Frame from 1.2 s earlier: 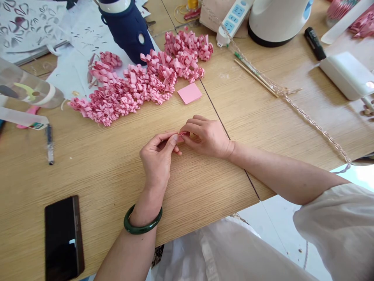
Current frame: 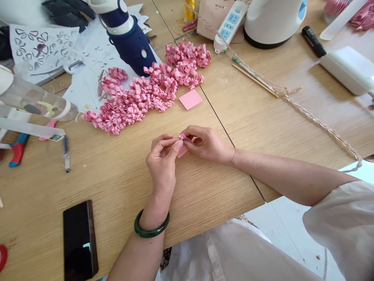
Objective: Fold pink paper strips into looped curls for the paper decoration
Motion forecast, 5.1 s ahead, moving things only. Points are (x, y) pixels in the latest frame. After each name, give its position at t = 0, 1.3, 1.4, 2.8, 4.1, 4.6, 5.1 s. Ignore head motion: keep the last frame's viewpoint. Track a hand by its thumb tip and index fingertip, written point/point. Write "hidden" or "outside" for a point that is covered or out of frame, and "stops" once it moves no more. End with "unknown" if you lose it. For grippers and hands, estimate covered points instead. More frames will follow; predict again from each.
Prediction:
pink slitted paper piece with curls: (182, 145) (185, 147) (184, 148) (177, 135) (182, 144) (182, 150) (183, 150)
left hand: (181, 141)/(178, 141) (186, 142)/(180, 144) (186, 142)/(179, 143) (176, 138)/(174, 131) (178, 139)/(179, 133) (178, 141)/(181, 134) (178, 140)/(182, 138)
right hand: (182, 141)/(181, 143) (185, 139)/(182, 145) (185, 140)/(183, 146) (181, 129)/(184, 133) (177, 140)/(185, 145) (177, 140)/(182, 144) (180, 142)/(183, 145)

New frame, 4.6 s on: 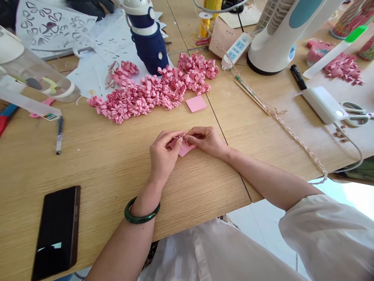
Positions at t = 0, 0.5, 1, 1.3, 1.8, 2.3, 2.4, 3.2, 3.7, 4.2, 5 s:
pink slitted paper piece with curls: (183, 147) (185, 147) (185, 148) (184, 148) (183, 148) (186, 147) (186, 148) (183, 139) (187, 136) stops
left hand: (181, 138)/(185, 132) (183, 136)/(185, 136) (184, 137)/(185, 137) (183, 137)/(184, 138) (182, 137)/(183, 138) (182, 137)/(186, 136) (183, 137)/(185, 136) (173, 132)/(173, 133) (178, 133)/(179, 135) stops
right hand: (182, 136)/(184, 141) (183, 139)/(185, 143) (183, 140)/(184, 144) (183, 141)/(185, 144) (183, 141)/(184, 143) (184, 138)/(185, 142) (184, 139)/(185, 142) (182, 137)/(188, 140) (185, 126)/(193, 135) (185, 127)/(193, 134) (184, 127)/(191, 135)

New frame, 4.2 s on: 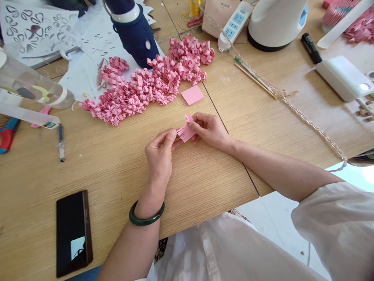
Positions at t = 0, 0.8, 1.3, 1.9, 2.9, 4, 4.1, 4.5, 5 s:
left hand: (175, 130)/(179, 131) (177, 131)/(179, 130) (177, 131)/(178, 131) (179, 134)/(178, 135) (182, 133)/(177, 138) (182, 134)/(175, 141) (182, 134)/(175, 141) stops
right hand: (182, 122)/(192, 129) (180, 123)/(189, 131) (182, 125)/(189, 131) (179, 127)/(190, 133) (182, 122)/(186, 134) (182, 139)/(181, 132) (182, 138)/(182, 135) (183, 142)/(181, 138) (183, 140)/(182, 138)

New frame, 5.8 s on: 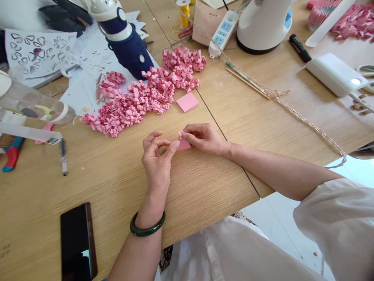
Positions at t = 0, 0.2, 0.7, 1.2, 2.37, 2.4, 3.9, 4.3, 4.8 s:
left hand: (179, 141)/(172, 145) (179, 140)/(172, 146) (181, 142)/(168, 139) (169, 138)/(170, 138) (174, 137)/(176, 142) (174, 137)/(176, 142) (179, 142)/(177, 143) stops

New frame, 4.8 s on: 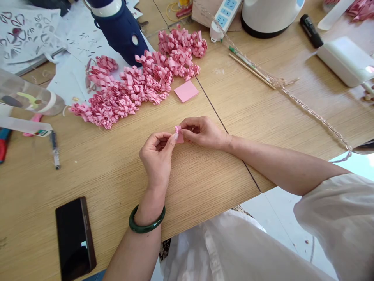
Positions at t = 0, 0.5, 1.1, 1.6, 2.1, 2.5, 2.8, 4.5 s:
left hand: (177, 134)/(172, 137) (179, 135)/(173, 137) (183, 134)/(175, 139) (178, 133)/(173, 138) (178, 132)/(171, 137) (167, 131)/(168, 128) (175, 132)/(174, 127) unknown

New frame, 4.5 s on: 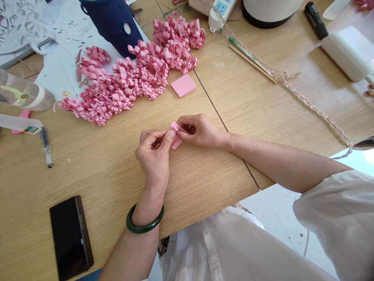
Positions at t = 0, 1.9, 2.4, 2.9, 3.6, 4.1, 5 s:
pink slitted paper piece with curls: (176, 135) (172, 135) (177, 130) (177, 131) (176, 134) (177, 135) (174, 126)
right hand: (175, 131)/(180, 135) (174, 125)/(180, 132) (174, 123)/(177, 131) (173, 125)/(178, 133) (173, 129)/(176, 134) (178, 131)/(175, 135) (171, 116)/(177, 120)

